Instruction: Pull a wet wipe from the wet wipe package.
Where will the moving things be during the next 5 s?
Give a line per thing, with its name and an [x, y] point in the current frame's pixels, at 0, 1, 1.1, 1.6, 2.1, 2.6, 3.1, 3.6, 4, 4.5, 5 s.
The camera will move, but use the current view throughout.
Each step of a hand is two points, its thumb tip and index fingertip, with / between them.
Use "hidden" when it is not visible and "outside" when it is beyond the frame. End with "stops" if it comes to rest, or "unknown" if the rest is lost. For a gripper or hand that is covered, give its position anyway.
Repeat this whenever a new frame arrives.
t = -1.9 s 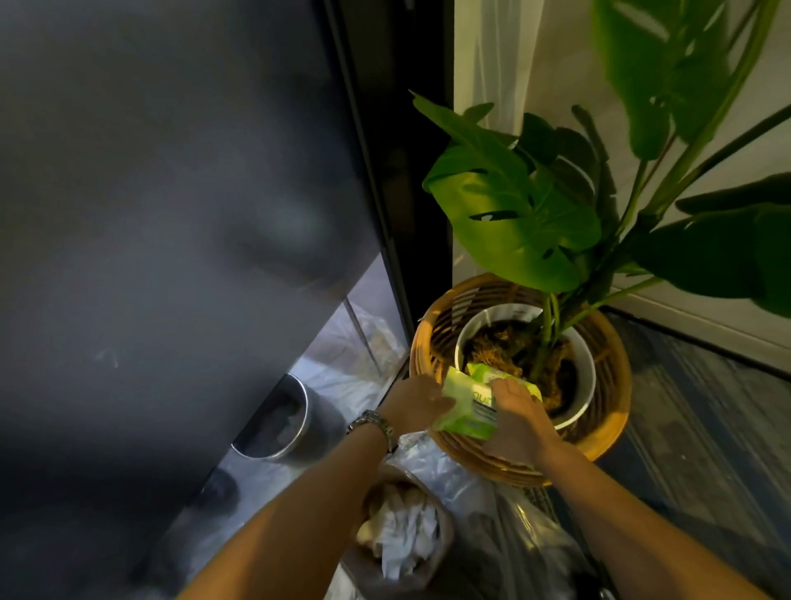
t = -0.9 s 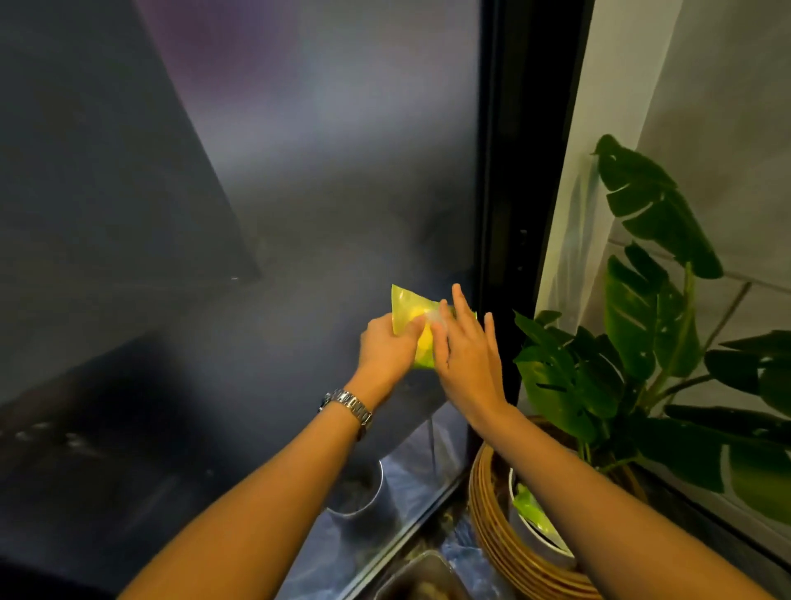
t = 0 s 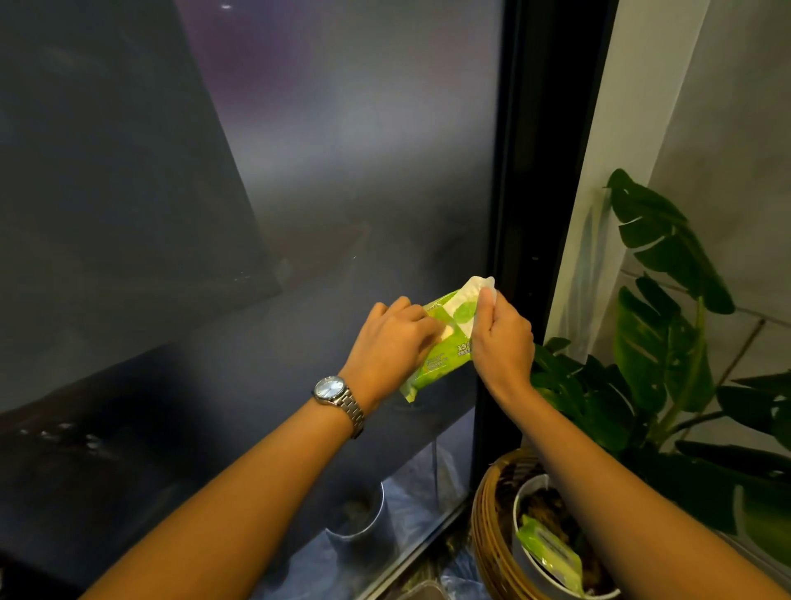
green wet wipe package: [446, 340] [438, 344] [444, 345] [450, 360] [463, 340] [460, 337] [452, 344] [480, 412] [498, 472] [542, 542] [539, 559]
white wet wipe: hidden [439, 330] [436, 328] [417, 324] [389, 396] [413, 391] [405, 398] [417, 452] [432, 507] [447, 509] [463, 516]
left hand: [438, 335]/[434, 340] [432, 324]/[428, 330] [420, 312]/[418, 320] [374, 254]/[379, 260] [428, 323]/[430, 354] [430, 329]/[442, 336] [419, 337]/[427, 339] [470, 390]/[464, 399] [486, 462]/[473, 452] [466, 462]/[452, 472] [471, 497]/[470, 488]
right hand: [487, 285]/[477, 320] [478, 297]/[469, 322] [488, 299]/[481, 325] [500, 310]/[493, 334] [529, 303]/[509, 325] [461, 322]/[465, 295] [444, 344]/[448, 314] [492, 425]/[496, 414] [505, 490]/[511, 471] [544, 553]/[561, 552] [541, 582]/[592, 583]

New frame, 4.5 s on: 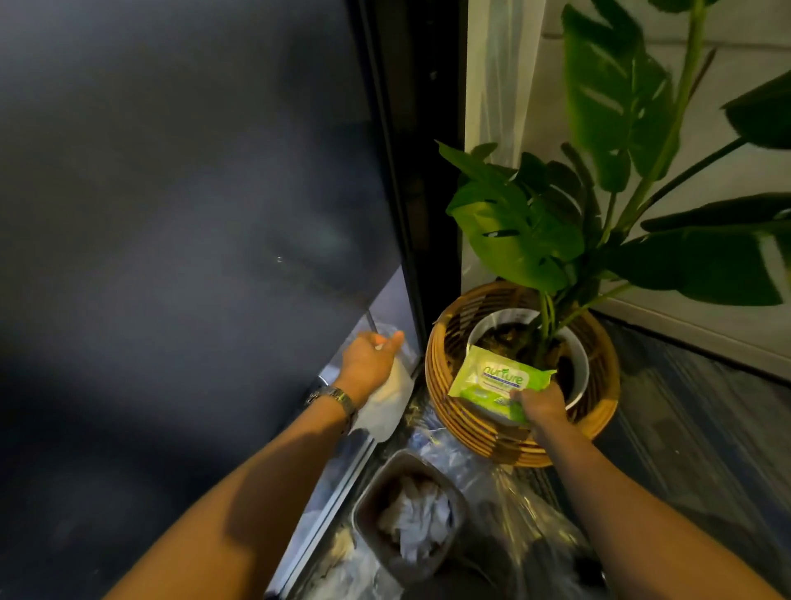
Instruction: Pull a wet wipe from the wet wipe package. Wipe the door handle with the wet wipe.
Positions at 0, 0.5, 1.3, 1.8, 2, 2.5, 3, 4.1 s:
green wet wipe package: [501, 385] [499, 398] [500, 539] hidden hidden hidden hidden hidden
white wet wipe: [388, 398] [412, 395] [159, 315] outside outside hidden hidden hidden
left hand: [400, 336]/[383, 355] [416, 372]/[413, 362] [122, 312]/[82, 357] outside unknown
right hand: [505, 396]/[521, 387] [506, 421]/[553, 402] [150, 313]/[176, 293] outside outside unknown

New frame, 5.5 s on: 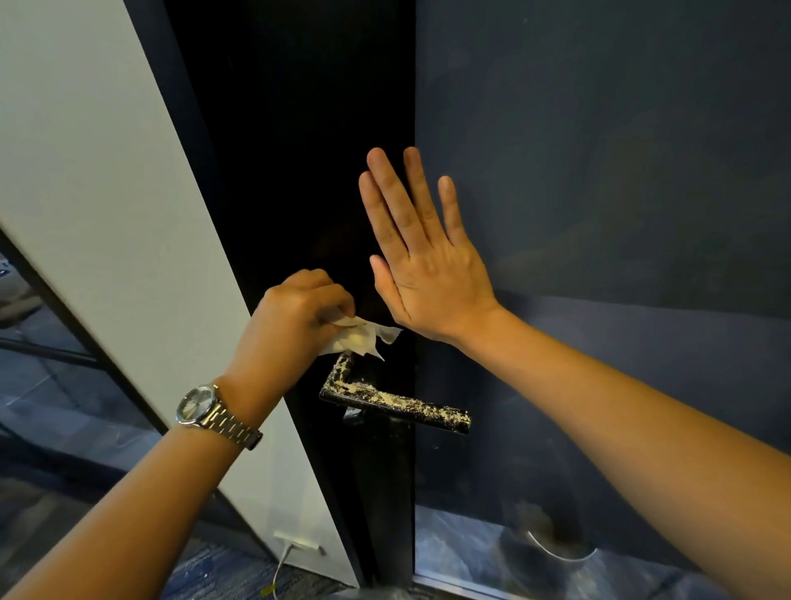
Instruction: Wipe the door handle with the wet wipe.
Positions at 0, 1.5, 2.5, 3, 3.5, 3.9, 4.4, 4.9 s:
white wet wipe: [356, 335] [354, 353] [362, 356] [389, 367] [341, 342] [339, 346] [339, 381] [352, 364]
left hand: [347, 327]/[344, 314] [343, 328]/[360, 320] [350, 319]/[354, 317] [380, 324]/[382, 319] [310, 316]/[326, 328] [305, 316]/[323, 320] [324, 355]/[331, 354] [341, 342]/[341, 344]

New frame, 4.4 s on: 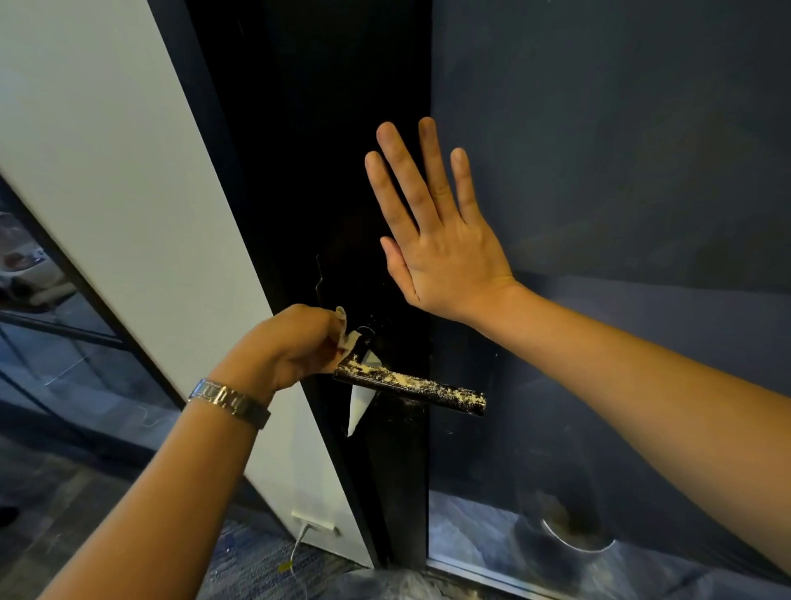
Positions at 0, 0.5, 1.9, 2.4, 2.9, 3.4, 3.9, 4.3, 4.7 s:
white wet wipe: [353, 361] [367, 345] [382, 345] [373, 344] [398, 358] [385, 357] [387, 347] [388, 350] [395, 350]
left hand: [338, 336]/[346, 335] [355, 323]/[356, 324] [363, 314]/[366, 322] [354, 320]/[352, 325] [382, 313]/[383, 312] [372, 319]/[360, 320] [380, 295]/[380, 291] [376, 301]/[368, 303] [386, 301]/[381, 299]

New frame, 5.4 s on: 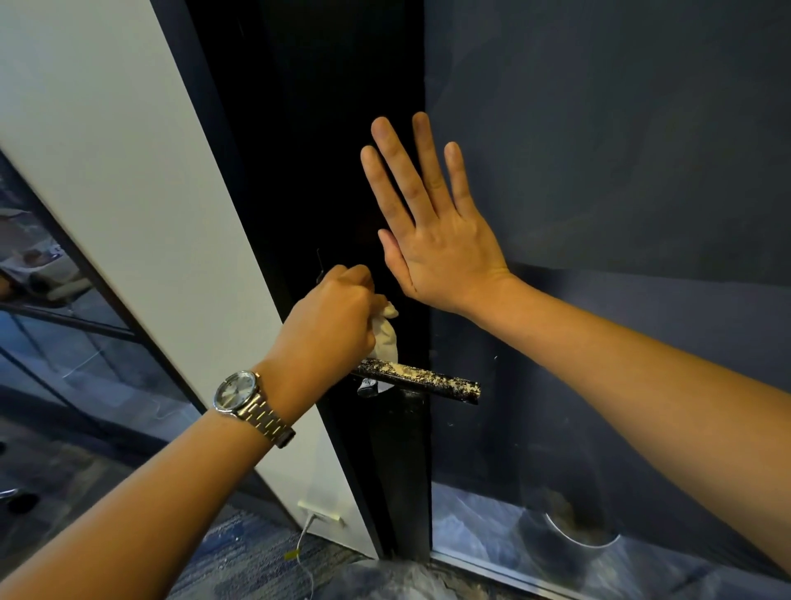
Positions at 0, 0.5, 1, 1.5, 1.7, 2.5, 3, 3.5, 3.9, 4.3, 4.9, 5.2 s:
white wet wipe: [384, 338] [382, 331] [361, 327] [368, 327] [365, 324] [379, 313] [381, 344] [379, 351] [379, 344] [370, 325] [367, 339] [388, 356]
left hand: [377, 305]/[389, 296] [383, 298]/[383, 291] [359, 287]/[358, 279] [352, 314]/[346, 330] [348, 318]/[349, 328] [352, 287]/[351, 289] [374, 314]/[362, 323] [374, 312]/[360, 323] [371, 306]/[376, 302] [338, 299]/[344, 309] [339, 333]/[351, 334] [372, 307]/[368, 308]
right hand: [383, 217]/[376, 138] [413, 204]/[379, 140] [407, 215]/[380, 146] stops

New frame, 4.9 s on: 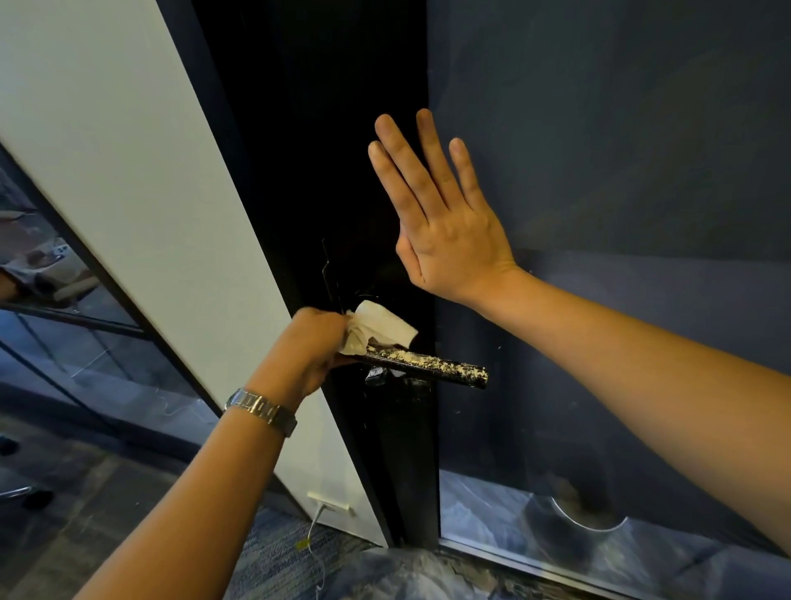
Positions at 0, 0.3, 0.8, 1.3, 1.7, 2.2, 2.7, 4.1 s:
white wet wipe: [373, 328] [395, 344] [360, 364] [362, 312] [362, 361] [399, 381] [439, 392] [431, 398]
left hand: [345, 323]/[358, 324] [378, 296]/[374, 297] [359, 316]/[381, 310] [360, 323]/[390, 318] [369, 346]/[403, 336] [414, 364]/[427, 345] [453, 371]/[464, 357] [464, 361]/[470, 353]

